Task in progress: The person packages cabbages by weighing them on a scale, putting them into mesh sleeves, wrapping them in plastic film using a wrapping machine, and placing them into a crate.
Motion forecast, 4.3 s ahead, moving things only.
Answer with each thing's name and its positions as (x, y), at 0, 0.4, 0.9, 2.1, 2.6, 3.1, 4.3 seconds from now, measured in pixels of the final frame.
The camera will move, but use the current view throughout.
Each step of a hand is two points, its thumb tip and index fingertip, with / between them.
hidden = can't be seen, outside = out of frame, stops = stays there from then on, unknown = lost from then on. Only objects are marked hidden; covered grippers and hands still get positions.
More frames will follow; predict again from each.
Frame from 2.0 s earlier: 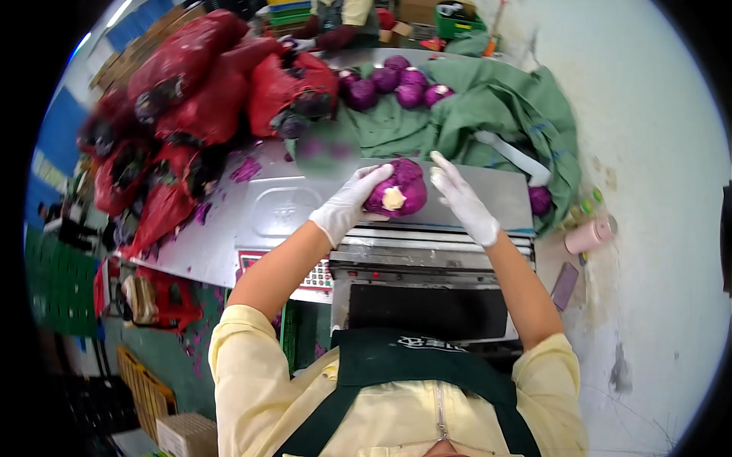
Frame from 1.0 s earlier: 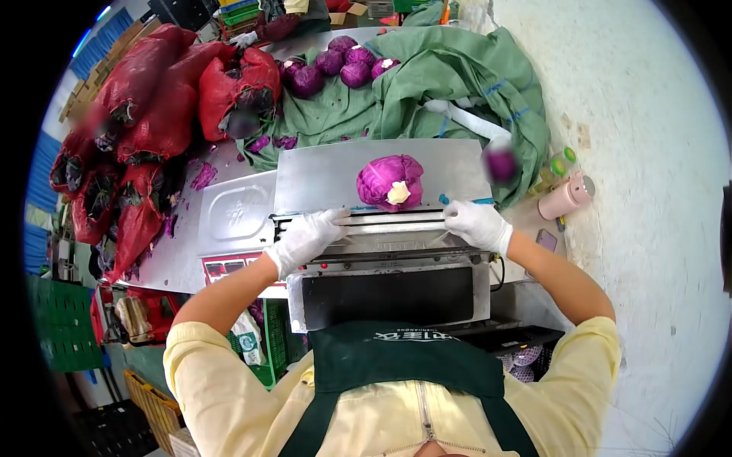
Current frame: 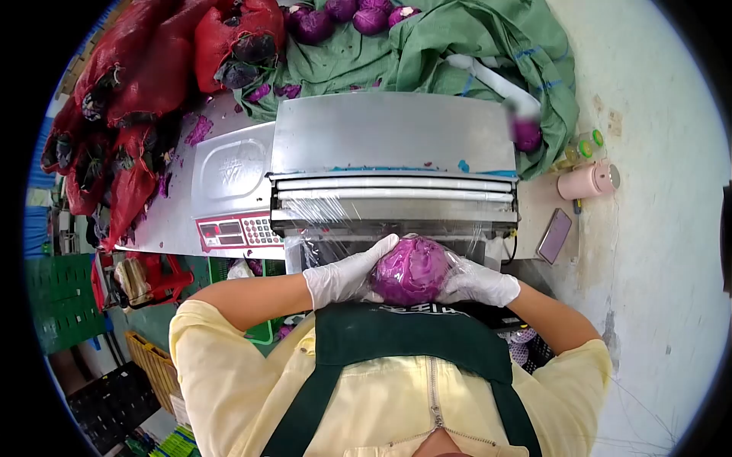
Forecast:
purple cabbage: (409, 270) (402, 282) (416, 320) outside outside outside outside
clear plastic film: (403, 242) (394, 273) (380, 214) stops
left hand: (394, 234)/(408, 259) (341, 309)/(339, 297) (382, 314)/(385, 325) outside outside outside outside
right hand: (442, 292)/(424, 250) (451, 308)/(441, 301) (436, 320)/(435, 312) outside outside outside outside

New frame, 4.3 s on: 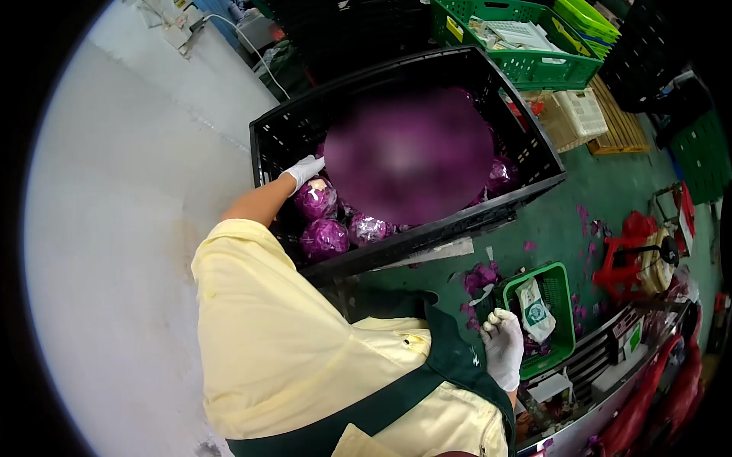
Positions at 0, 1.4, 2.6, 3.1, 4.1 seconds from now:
left hand: (335, 152)/(314, 164) outside outside outside outside
right hand: (507, 320)/(500, 314) outside outside outside outside

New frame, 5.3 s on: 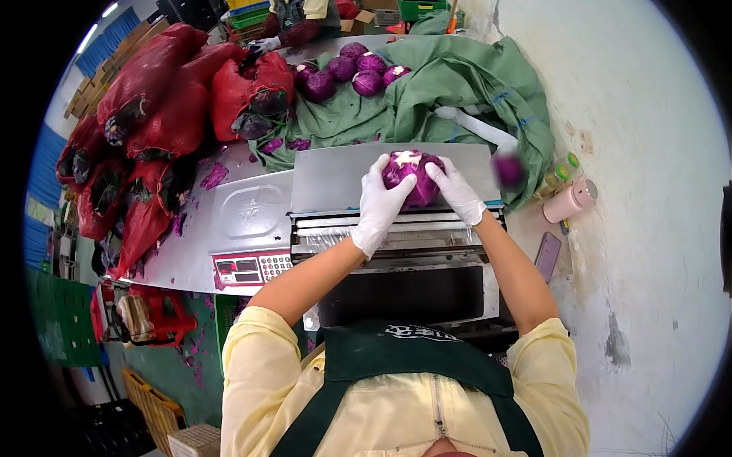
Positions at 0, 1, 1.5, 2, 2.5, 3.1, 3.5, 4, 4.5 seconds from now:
purple cabbage: (412, 178) (421, 161) (427, 190) (440, 276) (441, 311) (427, 378) outside outside outside
clear plastic film: (400, 238) (415, 196) (418, 210) (424, 269) (419, 316) hidden hidden hidden hidden
left hand: (414, 178)/(385, 157) (343, 171)/(343, 147) (418, 168)/(413, 159) (388, 288)/(388, 277) (358, 301)/(358, 313) (425, 376)/(426, 369) outside outside outside
right hand: (427, 164)/(426, 158) (508, 149)/(507, 145) (457, 207)/(439, 181) (486, 268)/(456, 289) (500, 298)/(492, 308) (411, 355)/(409, 346) (305, 453)/(298, 451) outside outside

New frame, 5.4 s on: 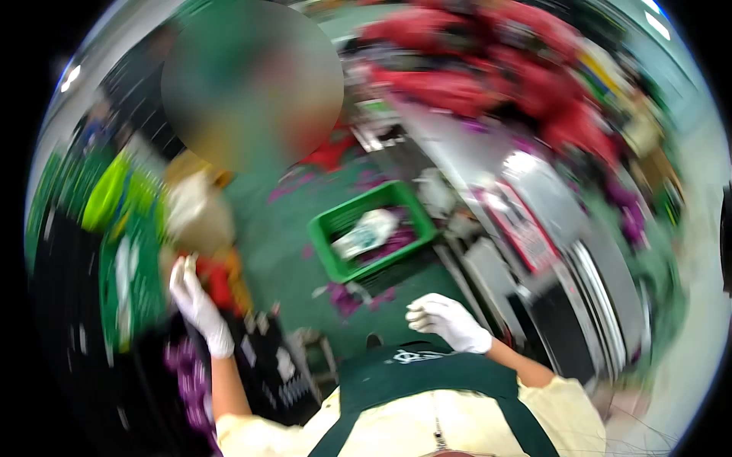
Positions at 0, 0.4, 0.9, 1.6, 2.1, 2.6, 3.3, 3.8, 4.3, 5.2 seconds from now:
purple cabbage: (627, 183) (627, 183) (627, 183) (619, 207) (616, 198) (576, 179) (567, 188) stops
left hand: (188, 271)/(183, 263) (564, 182)/(558, 178) (634, 193)/(637, 181) (633, 203)/(635, 184) (631, 183)/(623, 186) (604, 170)/(592, 158) (595, 170)/(585, 160) (548, 157)/(539, 156) (591, 176)/(581, 172) (658, 296)/(658, 293)
right hand: (426, 306)/(414, 308) (585, 342)/(578, 337) (599, 358)/(583, 361) (600, 348)/(583, 360) (595, 356)/(583, 363) (591, 366)/(577, 366) (611, 409)/(606, 405) (613, 410)/(609, 406) (652, 372)/(648, 372) (655, 303)/(656, 302)

